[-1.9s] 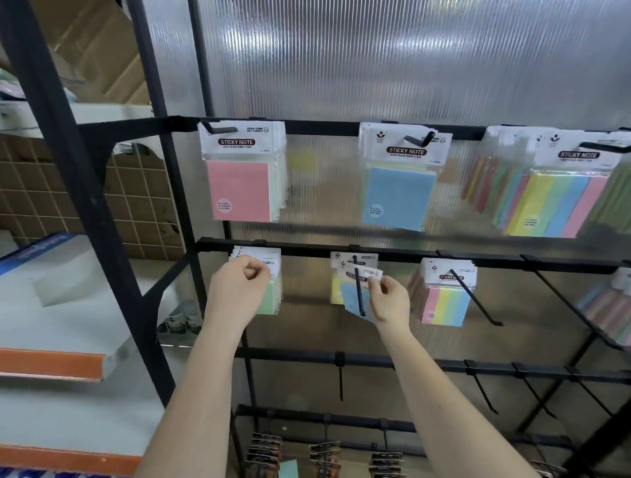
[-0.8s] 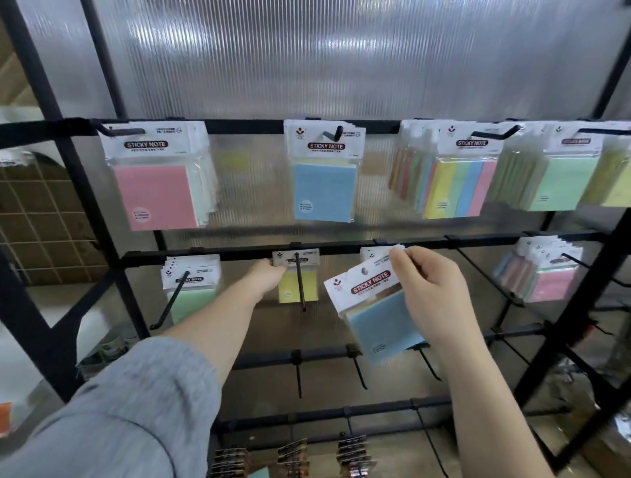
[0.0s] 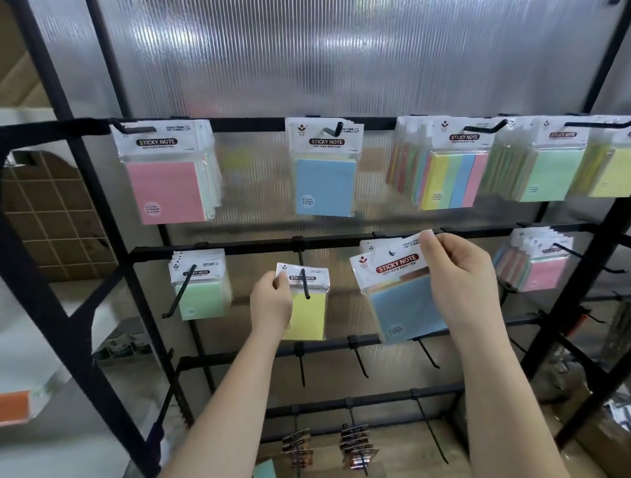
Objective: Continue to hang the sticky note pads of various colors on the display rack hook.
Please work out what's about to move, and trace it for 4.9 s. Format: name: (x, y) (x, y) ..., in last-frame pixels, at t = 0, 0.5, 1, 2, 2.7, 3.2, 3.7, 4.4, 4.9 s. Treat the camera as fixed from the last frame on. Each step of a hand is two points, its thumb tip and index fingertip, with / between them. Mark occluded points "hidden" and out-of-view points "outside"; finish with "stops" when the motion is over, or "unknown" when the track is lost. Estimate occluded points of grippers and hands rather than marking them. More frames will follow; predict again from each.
blue sticky note pad: (402, 289) (409, 272) (359, 194) (337, 178) (322, 171) (325, 171) (325, 171) hidden hidden
yellow sticky note pad: (304, 303) (297, 324) (240, 303) (237, 276) (246, 275) (284, 305) (451, 287) outside outside
left hand: (280, 273)/(278, 292) (274, 272)/(275, 300) (200, 252)/(209, 284) (195, 225)/(208, 246) (201, 223)/(212, 246) (242, 251)/(244, 280) (425, 237)/(435, 268) outside outside
right hand: (427, 231)/(423, 268) (442, 222)/(439, 261) (381, 139)/(380, 176) (354, 123)/(366, 160) (357, 129)/(363, 129) (436, 271)/(421, 278) (542, 297)/(526, 308) outside outside

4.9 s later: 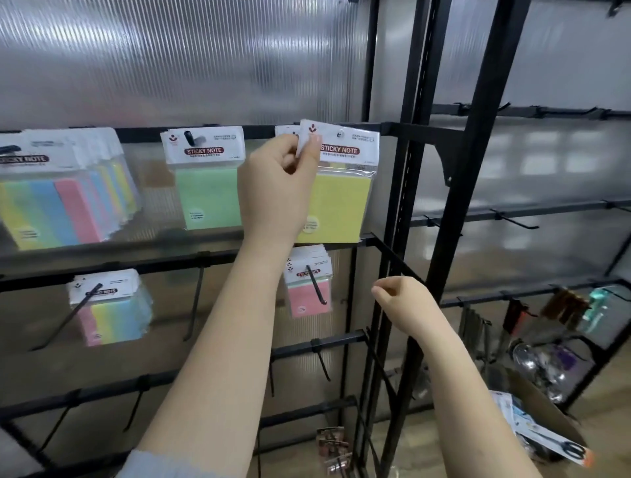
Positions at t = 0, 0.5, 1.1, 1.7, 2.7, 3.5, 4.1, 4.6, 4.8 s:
yellow sticky note pad: (337, 183) (331, 180) (324, 183) (320, 175) stops
pink sticky note pad: (309, 287) (309, 287) (309, 287) (309, 286) (325, 319) (373, 315) (402, 322) (424, 348) (433, 352)
blue sticky note pad: hidden hidden hidden hidden (302, 274) (308, 283) (312, 292) (324, 338) (334, 348)
left hand: (313, 135)/(299, 181) (308, 134)/(295, 177) (303, 142)/(287, 178) (295, 154)/(291, 166) (260, 260)/(266, 266) (298, 290)/(288, 289) (300, 285)/(303, 298) (297, 306)/(298, 331) (301, 308)/(305, 339)
right hand: (376, 282)/(370, 277) (364, 274)/(359, 271) (351, 272)/(346, 269) (328, 271)/(321, 273) (338, 287)/(333, 305) (386, 269)/(372, 288) (423, 281)/(405, 298) (451, 306)/(432, 327) (463, 307)/(444, 330)

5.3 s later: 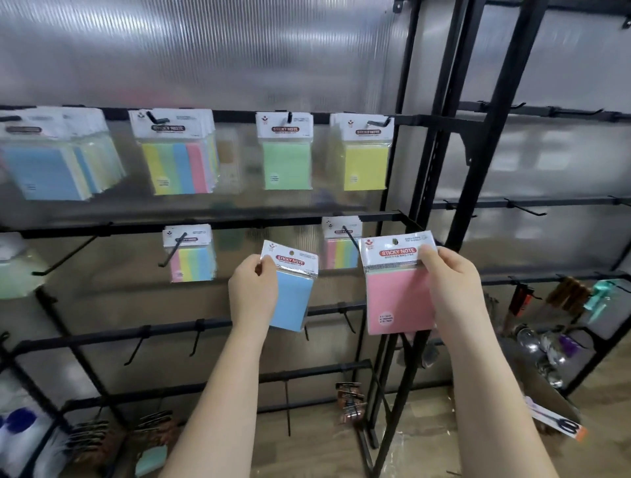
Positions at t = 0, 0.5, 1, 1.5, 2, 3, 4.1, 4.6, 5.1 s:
pink sticky note pad: (400, 284) (220, 310) (135, 298) (136, 234) (142, 228) (81, 243) outside outside outside
blue sticky note pad: (289, 286) (65, 327) outside outside outside (28, 156) stops
left hand: (264, 255)/(269, 277) (27, 285)/(39, 312) outside outside outside outside outside outside outside
right hand: (424, 244)/(404, 260) (249, 271)/(232, 301) (160, 261)/(140, 280) (155, 202)/(133, 213) (155, 196)/(145, 212) (104, 211)/(80, 222) outside outside outside

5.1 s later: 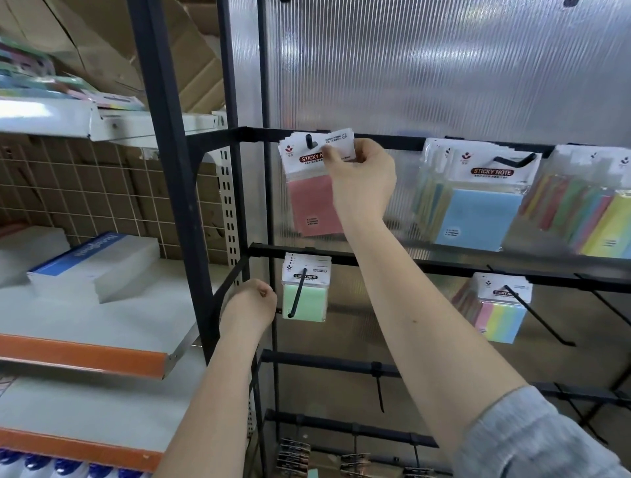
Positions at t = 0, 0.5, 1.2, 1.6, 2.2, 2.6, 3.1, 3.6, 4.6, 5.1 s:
green sticky note pad: (306, 290) (306, 290) (310, 300) (292, 340) (315, 348) (391, 337) (437, 330) (420, 319) (432, 349) (489, 340)
multicolor striped sticky note pad: (501, 310) (501, 310) (501, 310) (501, 310) (501, 310) (501, 310) (502, 309) (501, 320) outside outside
left hand: (259, 285)/(264, 293) (282, 280)/(288, 280) (301, 276)/(294, 297) (284, 300)/(290, 306) (308, 302)/(308, 306) (374, 290)/(370, 309) (414, 282)/(415, 301) (403, 273)/(395, 292) (413, 295)/(415, 318) (454, 287)/(464, 317)
right hand: (329, 143)/(332, 148) (363, 206)/(361, 206) (435, 292)/(431, 289) (446, 327)/(437, 324) (491, 360)/(475, 364) (527, 345)/(525, 335) (522, 313)/(509, 313) (519, 320)/(511, 317) outside outside

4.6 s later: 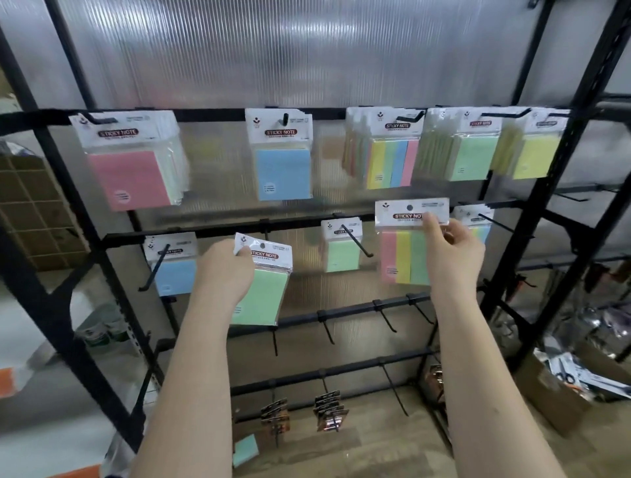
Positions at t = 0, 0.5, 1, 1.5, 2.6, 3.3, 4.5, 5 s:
green sticky note pad: (261, 281) (294, 263) (294, 256) (299, 250) (317, 240) (495, 193) (503, 146) (483, 145)
multicolor striped sticky note pad: (408, 242) (417, 152) (408, 157) (392, 152) stops
left hand: (239, 243)/(247, 261) (271, 229)/(274, 249) (274, 222)/(274, 240) (279, 216)/(285, 232) (299, 200)/(307, 213) (485, 160)/(487, 185) (509, 109)/(496, 135) (487, 113)/(471, 124)
right hand: (430, 210)/(426, 238) (435, 116)/(449, 147) (425, 121)/(446, 149) (416, 122)/(419, 127) (427, 260)/(421, 250) (524, 230)/(509, 228) (527, 215)/(514, 214) (519, 215)/(507, 216)

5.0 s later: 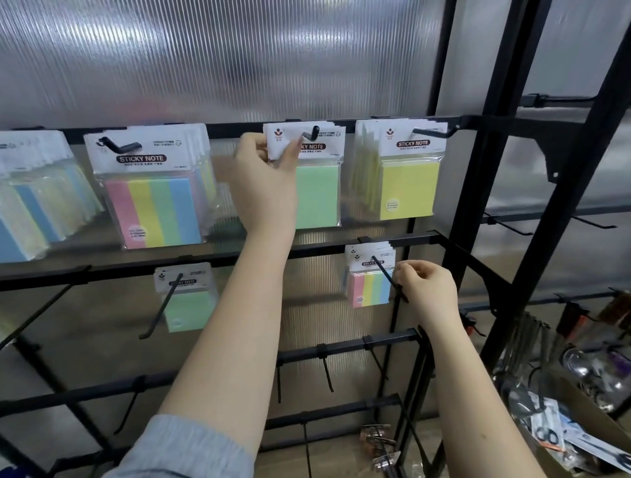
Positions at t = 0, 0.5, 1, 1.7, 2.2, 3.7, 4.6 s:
multicolor striped sticky note pad: (371, 276) (373, 275) (372, 285) (422, 327) (468, 312) (530, 307) (533, 305)
yellow sticky note pad: hidden hidden hidden (378, 275) (374, 274) (420, 316) (457, 168)
left hand: (299, 133)/(278, 148) (261, 215)/(264, 217) (256, 262)/(261, 267) (323, 266)/(329, 273) (359, 274)/(358, 274) (396, 265)/(404, 286) (436, 119)/(428, 142)
right hand: (405, 266)/(394, 265) (390, 276)/(397, 276) (384, 268)/(378, 282) (428, 293)/(434, 305) (484, 274)/(482, 296) (546, 267)/(550, 287) (549, 261)/(547, 278)

